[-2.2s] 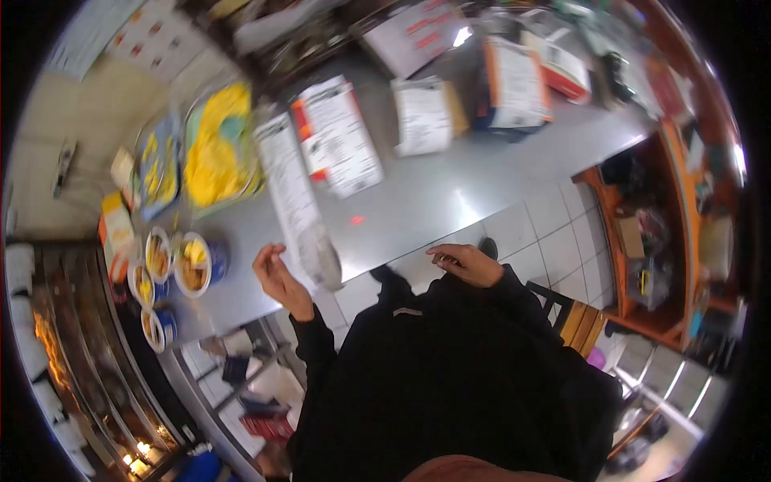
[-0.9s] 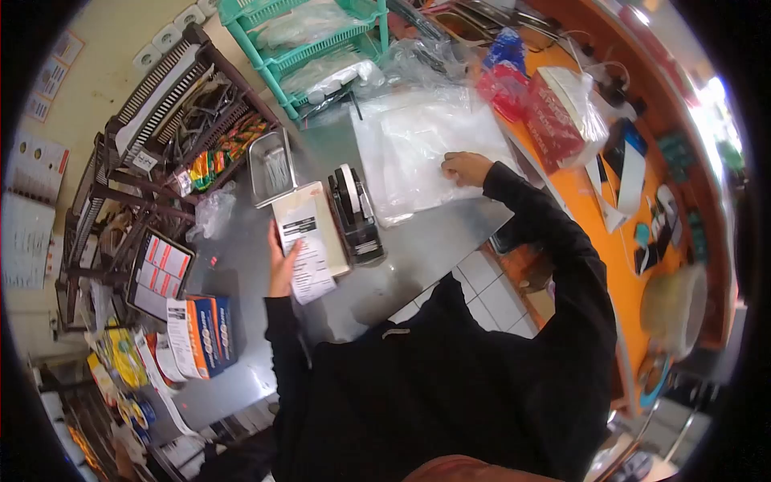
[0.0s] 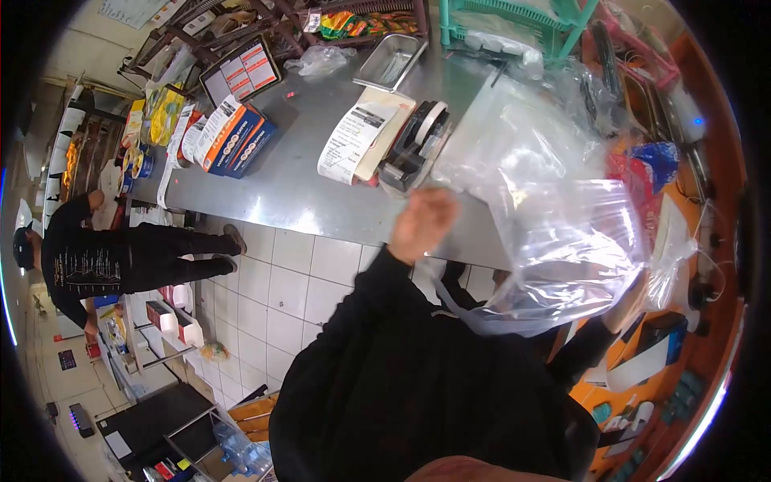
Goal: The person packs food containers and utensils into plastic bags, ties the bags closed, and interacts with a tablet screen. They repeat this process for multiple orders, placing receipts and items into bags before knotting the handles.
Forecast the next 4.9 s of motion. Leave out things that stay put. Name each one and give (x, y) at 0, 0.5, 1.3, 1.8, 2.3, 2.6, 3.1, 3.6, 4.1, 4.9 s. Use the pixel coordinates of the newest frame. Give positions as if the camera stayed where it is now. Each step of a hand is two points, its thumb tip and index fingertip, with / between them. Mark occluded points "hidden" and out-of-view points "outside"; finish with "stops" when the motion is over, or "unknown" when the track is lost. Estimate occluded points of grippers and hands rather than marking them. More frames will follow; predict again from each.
red and cream food box with receipt: (370, 135) (370, 135) (370, 135) (370, 135) (370, 135) (370, 135) (370, 135) (354, 139) (249, 118) (218, 193)
clear plastic bag: (560, 253) (453, 288) (201, 211) (187, 209) (247, 191) (249, 171) (234, 165) (225, 201) (203, 179) (181, 176)
left hand: (423, 207)/(465, 207) (371, 271)/(399, 255) (180, 208)/(174, 203) (157, 223)/(151, 213) (221, 209)/(217, 193) (226, 193)/(222, 183) (178, 166)/(182, 162) (183, 209)/(186, 203) (186, 180)/(194, 166) (173, 167)/(180, 151)
right hand: (644, 270)/(645, 265) (569, 316)/(574, 308) (244, 233)/(243, 229) (244, 188)/(239, 177) (281, 90)/(255, 85) (286, 90)/(260, 80) (273, 202)/(275, 189) (330, 144)/(359, 109) (236, 132)/(238, 81) (213, 222)/(193, 171)

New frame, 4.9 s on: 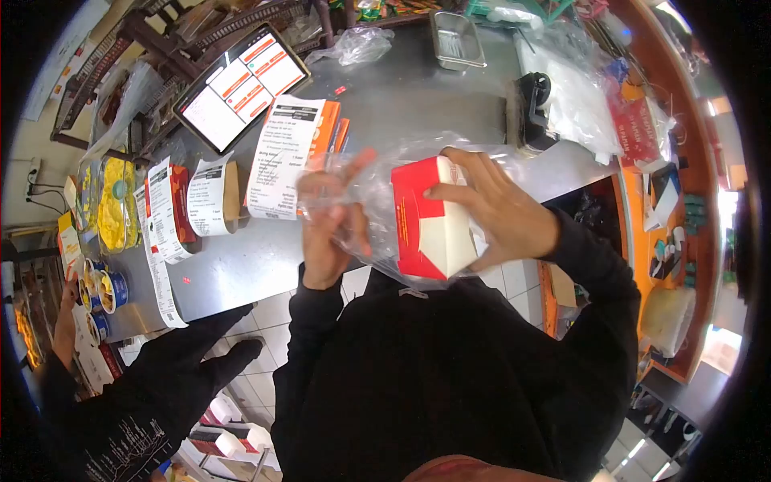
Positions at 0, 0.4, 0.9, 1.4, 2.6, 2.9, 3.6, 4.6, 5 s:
red and cream food box with receipt: (434, 217) (476, 190) (541, 139) (495, 156) (525, 120) (462, 157) (457, 176) (447, 154) (460, 172)
clear plastic bag: (392, 211) (508, 169) (570, 126) (505, 149) (546, 106) (449, 207) (461, 161) (421, 147) (440, 157)
left hand: (344, 206)/(340, 169) (450, 128)/(443, 91) (443, 191)/(339, 62) (450, 148)/(429, 127) (437, 154)/(410, 139) (519, 184)/(507, 181) (446, 236)/(391, 174) (424, 142)/(423, 132) (431, 151)/(432, 150)
right hand: (463, 257)/(430, 187) (466, 225)/(435, 173) (643, 207)/(620, 148) (573, 148)/(533, 109) (564, 34)/(560, 30) (365, 248)/(352, 241) (479, 165)/(473, 125) (498, 101)/(490, 101) (450, 43)/(451, 42)

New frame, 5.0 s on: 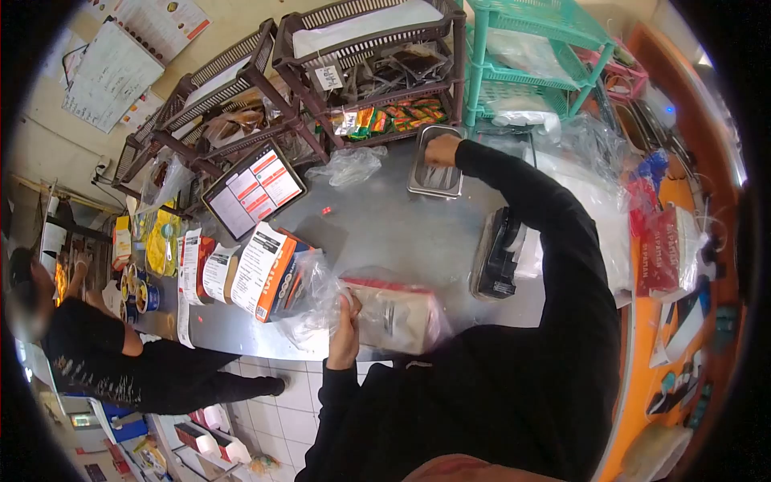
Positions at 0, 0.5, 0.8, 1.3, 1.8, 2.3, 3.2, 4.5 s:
red and cream food box with receipt: (392, 315) (410, 304) (391, 306) (402, 309) (388, 326) (390, 324) (405, 311) (643, 434)
clear plastic bag: (359, 305) (383, 319) (370, 318) (390, 311) (396, 299) (397, 296) (397, 292) (654, 431)
thin white twist tie: hidden (436, 178) (420, 213) (394, 266) (372, 310) (373, 311) hidden hidden
left hand: (348, 300)/(357, 296) (369, 317)/(372, 304) (360, 313)/(373, 302) (368, 311)/(370, 300) (370, 309)/(361, 293) (367, 308)/(359, 292) (368, 325)/(366, 313) (567, 386)/(573, 382)
right hand: (438, 163)/(439, 162) (445, 181)/(443, 178) (392, 315)/(389, 308) (388, 327)/(391, 320) (377, 320)/(378, 316) (379, 320)/(382, 316) (395, 327)/(405, 312) (645, 427)/(645, 428)

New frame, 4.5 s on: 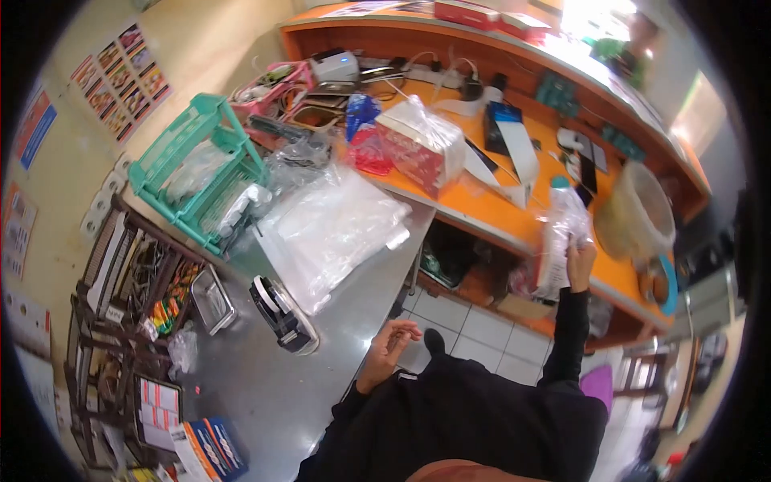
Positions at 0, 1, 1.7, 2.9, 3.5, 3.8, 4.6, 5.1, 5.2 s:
red and cream food box with receipt: (555, 255) (569, 194) stops
clear plastic bag: (560, 239) (574, 181) stops
clear plastic bag: hidden (349, 159) (278, 419) (264, 396) (238, 443) (225, 413) (230, 411) (262, 394) (260, 390)
left hand: (404, 338)/(410, 328) (214, 445)/(209, 436) outside/(235, 477) (244, 459)/(241, 452) (209, 481)/(202, 480) (207, 422)/(202, 417) (211, 454)/(200, 451) (260, 446)/(223, 431) (248, 441)/(213, 425)
right hand: (568, 239)/(571, 239) (326, 124)/(320, 120) (231, 355)/(238, 357) (219, 334)/(218, 327) (231, 411)/(229, 408) (219, 427)/(207, 413) (232, 408)/(223, 412) (234, 236)/(233, 233) (232, 226)/(228, 224)

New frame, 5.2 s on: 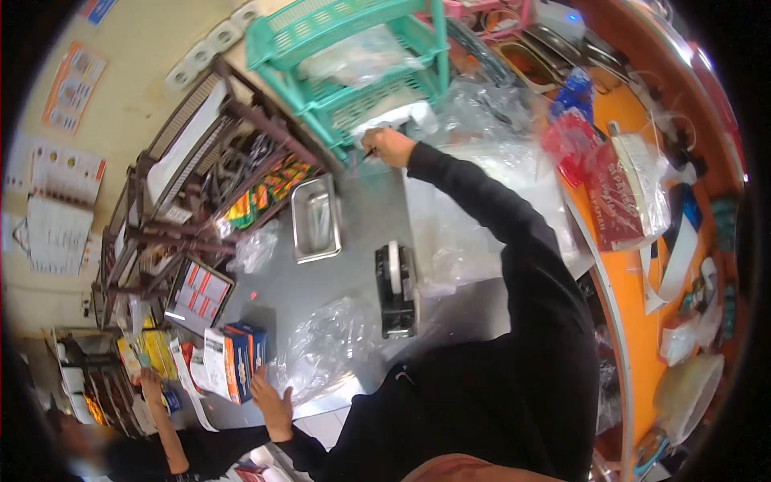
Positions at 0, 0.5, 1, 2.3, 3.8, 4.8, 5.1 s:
clear plastic bag: (328, 347) (328, 347) (323, 350) (285, 392) (453, 446) (312, 350) (306, 367)
black plastic utensils: hidden hidden (531, 116) (272, 416) hidden hidden hidden
left hand: (291, 393)/(262, 369) (287, 351)/(268, 330) (290, 380)/(266, 384) (299, 379)/(291, 368) (507, 415)/(500, 404) (308, 384)/(305, 370) (311, 391)/(313, 389)
right hand: (380, 147)/(375, 142) (514, 117)/(515, 104) (533, 95)/(521, 82) (310, 419)/(288, 404) unknown

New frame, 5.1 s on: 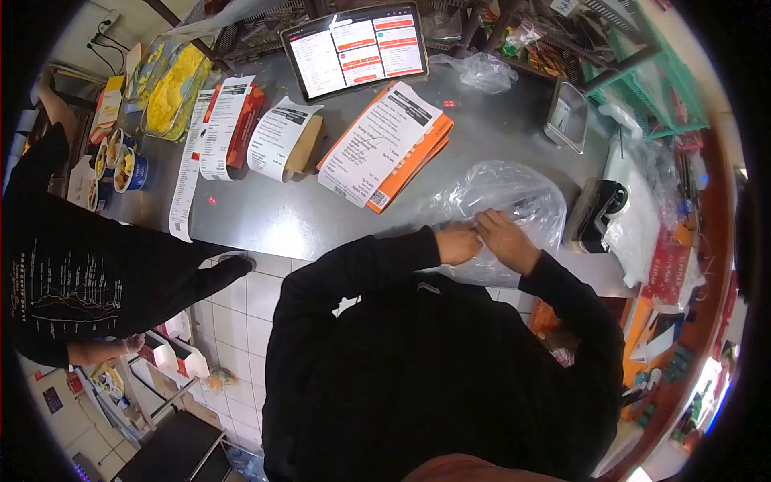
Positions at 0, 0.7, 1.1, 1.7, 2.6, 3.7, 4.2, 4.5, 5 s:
clear plastic bag: (500, 219) (500, 221) (487, 225) (487, 225) (515, 213) (560, 213) (539, 226) (532, 226) (531, 225)
stack of orange and blue food boxes with receipt: (384, 146) (384, 146) (408, 156) (526, 263) (524, 267) (510, 263) (514, 267) (509, 268) (504, 266)
black plastic utensils: hidden (522, 203) (522, 203) (522, 203) (522, 203) (522, 203) (523, 218) (516, 219) (522, 212)
left hand: (472, 250)/(472, 249) (440, 225)/(431, 197) (367, 162)/(367, 160) (486, 235)/(485, 220) (450, 257)/(463, 215) (495, 226)/(515, 201) (536, 240)/(550, 240) (535, 238)/(549, 237) (531, 247)/(540, 237)
right hand: (485, 237)/(482, 222) (509, 181)/(492, 154) (456, 144)/(447, 131) (565, 280)/(560, 269) (543, 263)/(524, 228) (525, 234)/(508, 219) (523, 230)/(521, 219) (515, 234)/(517, 227) (517, 234)/(512, 226)

